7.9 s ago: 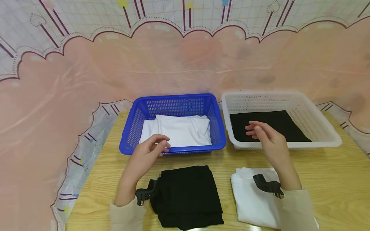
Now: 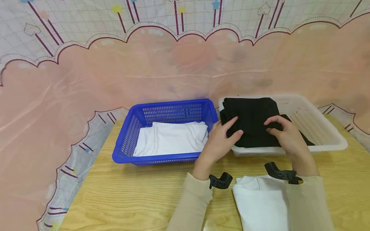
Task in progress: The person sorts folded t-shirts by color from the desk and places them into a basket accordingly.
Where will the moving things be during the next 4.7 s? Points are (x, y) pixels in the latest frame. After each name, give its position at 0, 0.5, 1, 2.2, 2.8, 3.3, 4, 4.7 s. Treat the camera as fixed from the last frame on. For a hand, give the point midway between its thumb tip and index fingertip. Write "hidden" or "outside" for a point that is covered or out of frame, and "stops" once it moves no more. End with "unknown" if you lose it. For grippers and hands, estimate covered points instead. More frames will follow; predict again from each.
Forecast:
folded black t-shirt: (251, 122) (251, 124) (253, 124) (253, 127) (254, 129) stops
left hand: (236, 124) (239, 129) (242, 134) (240, 137) (239, 138) (239, 135) (241, 136) (242, 148)

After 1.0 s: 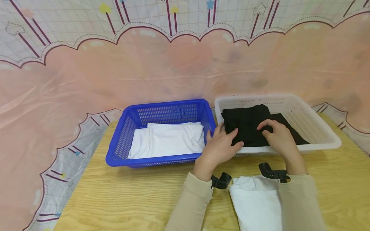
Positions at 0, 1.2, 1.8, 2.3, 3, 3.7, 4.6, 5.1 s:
left hand: (237, 136) (235, 138) (235, 139) (235, 137) (237, 138) (238, 150) (218, 182) (219, 187)
right hand: (258, 129) (259, 128) (260, 126) (256, 124) (255, 123) (257, 122) (266, 155) (281, 171)

